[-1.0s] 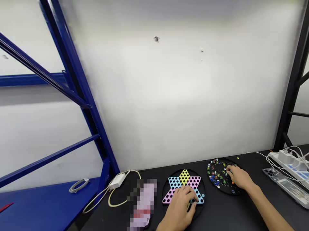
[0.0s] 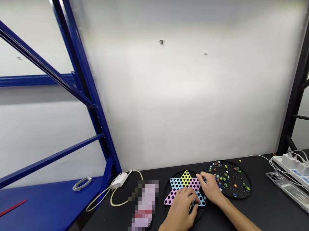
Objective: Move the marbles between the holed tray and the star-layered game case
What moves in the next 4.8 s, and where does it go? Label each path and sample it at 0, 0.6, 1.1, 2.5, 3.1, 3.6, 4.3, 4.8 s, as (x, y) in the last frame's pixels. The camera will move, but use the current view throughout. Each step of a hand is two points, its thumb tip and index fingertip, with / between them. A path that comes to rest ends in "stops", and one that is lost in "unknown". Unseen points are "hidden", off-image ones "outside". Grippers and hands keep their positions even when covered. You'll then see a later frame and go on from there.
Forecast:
bunch of light blue marbles: (204, 179) hidden hidden (204, 191) stops
bunch of dark blue marbles: hidden hidden hidden (215, 180) hidden hidden hidden (228, 176)
right hand: (197, 173)/(204, 184) (194, 182)/(195, 188) (192, 184)/(192, 187) (217, 184)/(212, 180) (212, 181)/(213, 179) (212, 179)/(211, 176) (211, 180)/(212, 182) (224, 160)/(228, 172)

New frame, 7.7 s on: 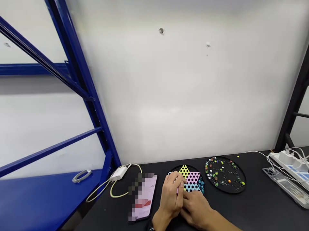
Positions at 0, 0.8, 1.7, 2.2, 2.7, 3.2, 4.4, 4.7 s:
bunch of yellow marbles: hidden hidden hidden (224, 160) hidden hidden hidden (233, 163)
left hand: (181, 182)/(186, 186) (182, 183)/(188, 187) (184, 184)/(188, 189) (185, 185)/(189, 190) (186, 185)/(189, 190) (186, 186)/(189, 190) (186, 186)/(190, 192) (187, 186)/(191, 193)
right hand: (179, 209)/(180, 208) (192, 182)/(196, 188) (226, 157)/(224, 157) (221, 153)/(220, 156) (213, 162)/(213, 161) (210, 157)/(211, 164) (214, 160)/(215, 165) (229, 156)/(230, 157)

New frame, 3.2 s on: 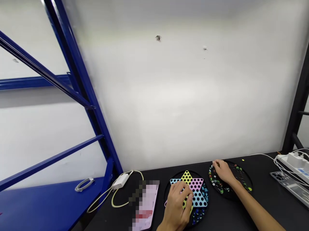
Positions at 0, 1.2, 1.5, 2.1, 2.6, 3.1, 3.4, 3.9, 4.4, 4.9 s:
bunch of yellow marbles: hidden hidden (239, 169) (243, 170) (248, 172) (238, 168) (232, 166) (224, 163) (217, 170) hidden
left hand: (189, 194)/(193, 199) (189, 194)/(193, 200) (190, 195)/(194, 201) (191, 195)/(195, 201) (190, 195)/(194, 203) (188, 195)/(192, 202) (188, 195)/(193, 202) (188, 195)/(192, 202) (188, 194)/(192, 201) (188, 199)/(192, 206)
right hand: (213, 161)/(215, 168) (218, 164)/(219, 170) (234, 160)/(235, 161) (251, 188)/(253, 190) (243, 161)/(239, 165) (221, 166)/(221, 168) (220, 165)/(220, 164) (220, 154)/(218, 158) (215, 157)/(213, 164) (183, 166)/(190, 173)

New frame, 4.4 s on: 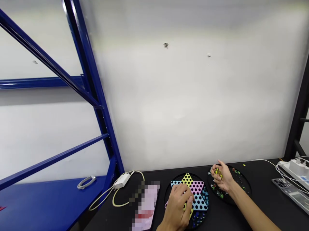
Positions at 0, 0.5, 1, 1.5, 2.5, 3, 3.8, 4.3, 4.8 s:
bunch of yellow marbles: (218, 173) hidden hidden hidden (197, 178) stops
bunch of red-orange marbles: hidden hidden hidden hidden (232, 172) (233, 171) (234, 169) (221, 186) (219, 178)
left hand: (189, 196)/(193, 204) (189, 201)/(193, 208) (190, 203)/(193, 211) (190, 202)/(193, 211) (191, 201)/(194, 211) stops
right hand: (216, 161)/(214, 168) (184, 168)/(191, 176) (192, 173)/(189, 175) (197, 170)/(195, 169) (230, 172)/(230, 173) (233, 172)/(228, 167) (232, 160)/(232, 163) (217, 190)/(221, 190) (214, 179)/(216, 182)

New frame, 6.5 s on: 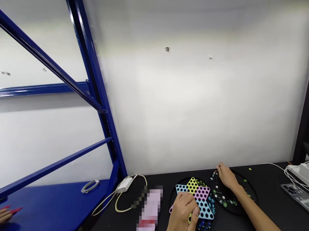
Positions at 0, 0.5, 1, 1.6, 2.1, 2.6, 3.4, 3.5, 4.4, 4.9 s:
bunch of red-orange marbles: (219, 169) hidden hidden (198, 187) hidden hidden hidden hidden hidden hidden
bunch of white marbles: hidden hidden hidden hidden hidden hidden hidden hidden (222, 188) (228, 181)
left hand: (194, 207)/(197, 217) (195, 206)/(197, 217) (196, 207)/(197, 218) (184, 203)/(189, 213) (171, 196)/(177, 203) (177, 199)/(182, 207) (178, 200)/(183, 209) (178, 199)/(183, 209) (181, 200)/(186, 209) (183, 199)/(187, 209)
right hand: (217, 166)/(218, 170) (216, 173)/(215, 171) (215, 174)/(214, 173) (193, 191)/(194, 193) (178, 221)/(179, 218) (177, 216)/(177, 216) outside/(163, 208) unknown

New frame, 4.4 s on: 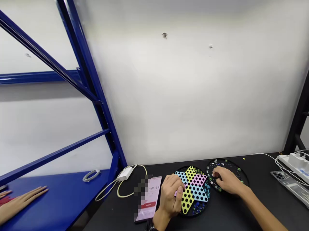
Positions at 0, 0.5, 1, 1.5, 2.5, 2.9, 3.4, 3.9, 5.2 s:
bunch of white marbles: (217, 175) (223, 169) (217, 180) hidden hidden (218, 165) hidden hidden (224, 161)
right hand: (220, 180)/(214, 179) (223, 172)/(218, 172) (215, 180)/(217, 182) (208, 170)/(208, 167) (211, 173)/(211, 174) (215, 165)/(218, 169) (210, 169)/(211, 171) (213, 160)/(215, 166) (223, 156)/(223, 160)

